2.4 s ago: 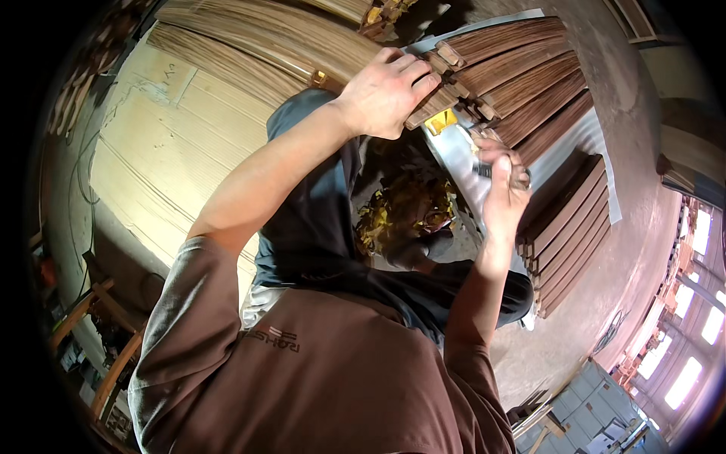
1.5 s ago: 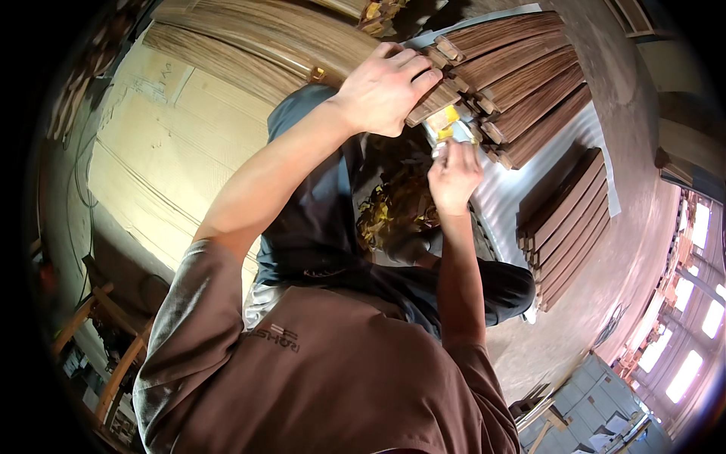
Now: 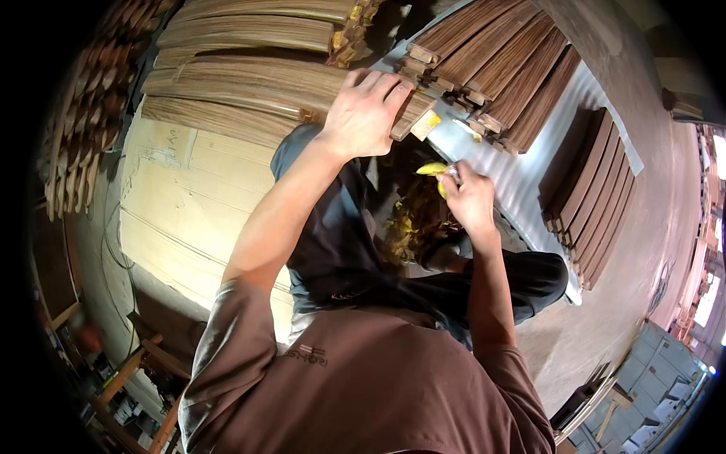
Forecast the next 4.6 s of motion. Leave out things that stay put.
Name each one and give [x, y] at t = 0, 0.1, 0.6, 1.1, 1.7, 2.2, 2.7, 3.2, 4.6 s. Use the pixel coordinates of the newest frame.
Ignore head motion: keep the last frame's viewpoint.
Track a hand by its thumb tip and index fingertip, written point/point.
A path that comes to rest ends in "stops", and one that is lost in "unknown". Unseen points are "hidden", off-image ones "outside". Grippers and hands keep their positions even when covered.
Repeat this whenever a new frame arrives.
utility knife: [453, 173] [445, 168] [460, 171] [447, 181] [466, 180] [429, 183] [426, 182] [423, 186] [459, 118]
yellow tape strip: [432, 169] [428, 157] [451, 150] [430, 190] hidden hidden hidden hidden hidden
right hand: [442, 177]/[455, 174] [438, 171]/[450, 170] [448, 174]/[456, 167] [435, 172]/[443, 179] [455, 171]/[461, 169] [425, 189]/[417, 178] [421, 185]/[417, 174] [420, 187]/[416, 180] [434, 128]/[450, 127]

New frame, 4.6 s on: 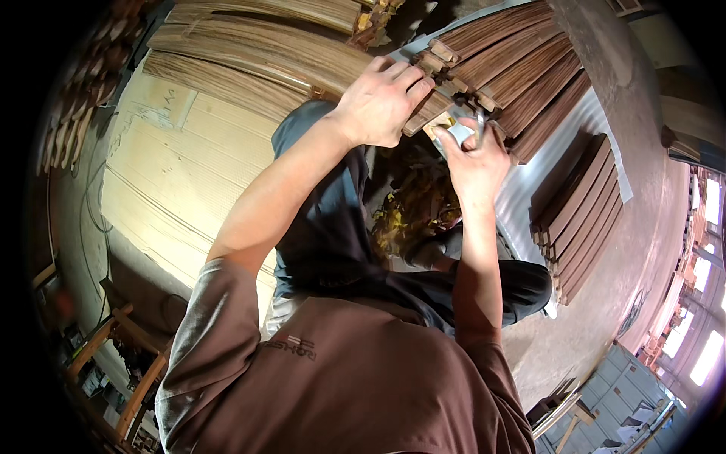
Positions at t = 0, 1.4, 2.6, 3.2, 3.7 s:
utility knife: [476, 123] [426, 159] hidden [604, 263] [568, 320]
curved wooden slat: [297, 54] [317, 65] [302, 69] [676, 184] [606, 276]
small yellow tape scrap: [449, 120] [411, 164] hidden hidden hidden
left hand: [400, 115]/[427, 83] [392, 120]/[419, 86] [308, 63]/[322, 57] [616, 216]/[629, 179] [427, 164]/[430, 160]
right hand: [450, 128]/[465, 130] [421, 158]/[417, 162] [416, 140]/[460, 118] [586, 263]/[610, 256] [563, 311]/[565, 321]

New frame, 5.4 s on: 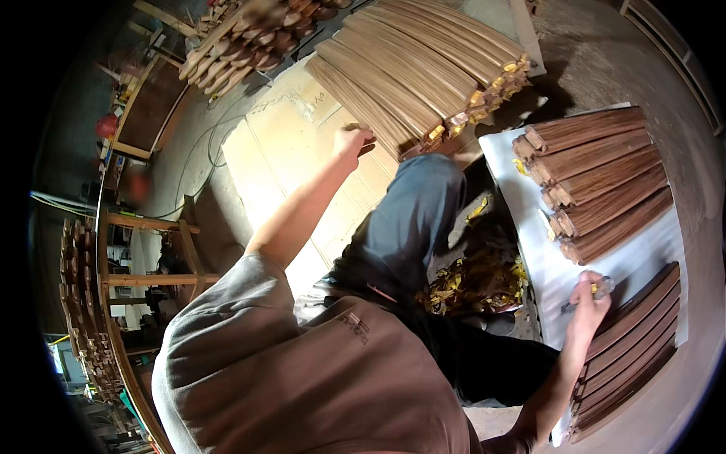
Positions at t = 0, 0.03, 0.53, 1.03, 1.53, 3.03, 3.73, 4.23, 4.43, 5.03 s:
utility knife: [590, 293] [580, 294] [554, 300] [553, 287] [479, 175] [439, 146] [384, 153] [396, 164] [381, 173] [423, 140]
slotted wooden slat: [354, 104] [354, 104] [353, 110] [353, 102] [374, 111] [346, 124] [341, 125] stops
whitish tape piece: hidden hidden hidden [399, 142] [453, 154] [407, 150] [391, 157] [385, 156] [385, 158] [395, 152]
left hand: [375, 133]/[374, 128] [372, 134]/[371, 129] [403, 152]/[403, 155] [383, 126]/[391, 129] [429, 139]/[438, 140] [356, 126]/[380, 115] [347, 129]/[369, 117] [341, 132]/[363, 117] [343, 131]/[361, 119] [349, 130]/[367, 117]
right hand: [585, 278]/[583, 282] [574, 276]/[573, 280] [549, 284]/[546, 289] [549, 272]/[545, 276] [458, 156]/[464, 160] [430, 134]/[436, 130] [378, 148]/[376, 142] [396, 158]/[380, 141] [387, 154]/[367, 141] [406, 141]/[405, 142]

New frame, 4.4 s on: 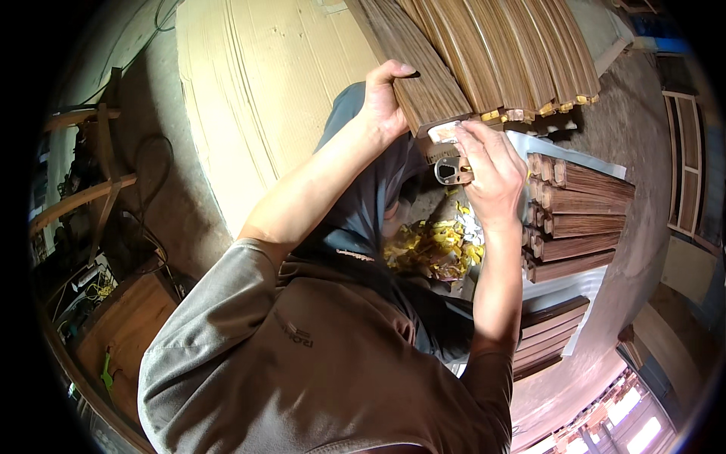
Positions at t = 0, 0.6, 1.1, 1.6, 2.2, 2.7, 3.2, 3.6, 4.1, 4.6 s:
utility knife: [454, 171] [498, 142] [485, 180] [471, 239] [508, 114] [544, 186] [571, 275] [546, 244] [544, 230] [577, 300]
slotted wooden slat: [403, 54] [406, 49] [399, 45] [384, 31] [386, 30] [453, 108] [498, 182] [503, 196] stops
whitish tape piece: [444, 133] [456, 129] [441, 153] [464, 220] hidden hidden hidden hidden hidden hidden
left hand: [408, 68]/[432, 59] [416, 69]/[437, 59] [410, 65]/[443, 54] [422, 68]/[447, 65] [411, 58]/[448, 56] [403, 48]/[440, 53] [497, 132]/[520, 141] [518, 148]/[532, 147] [522, 147]/[531, 151] [509, 151]/[527, 150]
right hand: [465, 147]/[461, 125] [476, 126]/[475, 128] [449, 172]/[450, 173] [465, 235]/[470, 238] [466, 109]/[477, 95] [540, 328]/[542, 324] [599, 274]/[574, 242] [537, 221]/[547, 218] [533, 213]/[530, 214] [581, 281]/[569, 270]

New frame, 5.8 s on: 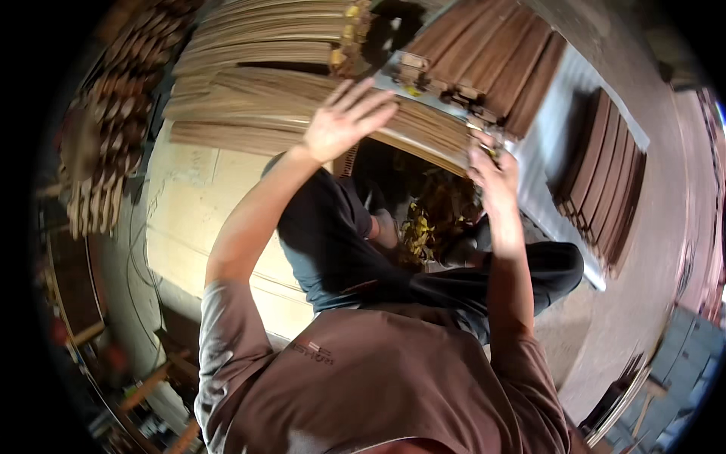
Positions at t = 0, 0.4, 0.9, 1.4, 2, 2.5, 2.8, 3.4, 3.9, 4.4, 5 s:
utility knife: [488, 150] [470, 141] [477, 161] [455, 179] [485, 176] [421, 197] [435, 207] [393, 197] [411, 158] [417, 148] [430, 191]
slotted wooden slat: [346, 104] [345, 90] [337, 101] [334, 113] [329, 133] [325, 140] [324, 139] [312, 130] [314, 132] [317, 127] [325, 122]
stained whitish tape piece: hidden hidden [433, 137] [427, 161] [395, 176] [387, 180] [386, 178] [378, 175] [382, 170] [391, 163] [397, 184]
left hand: [366, 119]/[394, 105] [342, 100]/[368, 64] [368, 100]/[375, 98] [368, 123]/[371, 117] [342, 140]/[361, 123] [328, 145]/[351, 122] [325, 143]/[346, 120] [319, 140]/[340, 116] [323, 142]/[342, 117] [326, 142]/[346, 115] [331, 134]/[347, 107]
right hand: [480, 164]/[482, 151] [446, 128]/[453, 115] [458, 141]/[449, 143] [433, 162]/[435, 163] [496, 153]/[473, 161] [409, 193]/[415, 182] [421, 205]/[424, 196] [396, 176]/[377, 166] [394, 158]/[394, 151] [393, 151]/[403, 152] [411, 200]/[405, 192]

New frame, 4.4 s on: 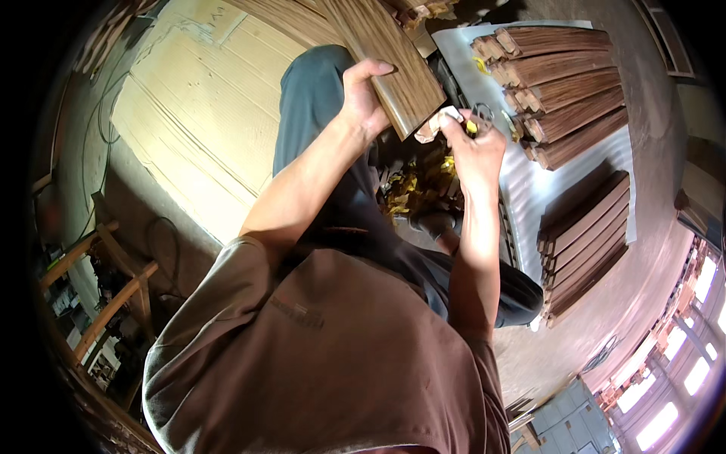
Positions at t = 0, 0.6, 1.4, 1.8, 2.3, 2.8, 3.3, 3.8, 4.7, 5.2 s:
utility knife: [473, 125] [468, 175] [451, 117] [448, 109] [480, 143] [489, 162] [503, 133] [516, 181] [521, 179] [507, 154]
slotted wooden slat: [378, 45] [390, 46] [353, 22] [367, 13] [501, 24] [546, 103] [546, 86] [560, 64] [602, 69] [602, 69]
stained whitish tape piece: [438, 124] [437, 150] hidden hidden hidden hidden hidden hidden hidden hidden
left hand: [382, 67]/[414, 50] [392, 61]/[419, 43] [367, 42]/[384, 39] [381, 62]/[385, 50] [452, 126]/[464, 94] [483, 134]/[495, 130] [479, 102]/[474, 116] [504, 77]/[504, 78] unknown
right hand: [448, 115]/[454, 120] [444, 173]/[442, 163] [438, 115]/[437, 128] [408, 111]/[408, 119] [440, 148]/[476, 108] [471, 146]/[484, 133] [493, 113]/[497, 109] [501, 179]/[501, 177] [494, 175]/[491, 169] [499, 158]/[497, 144]

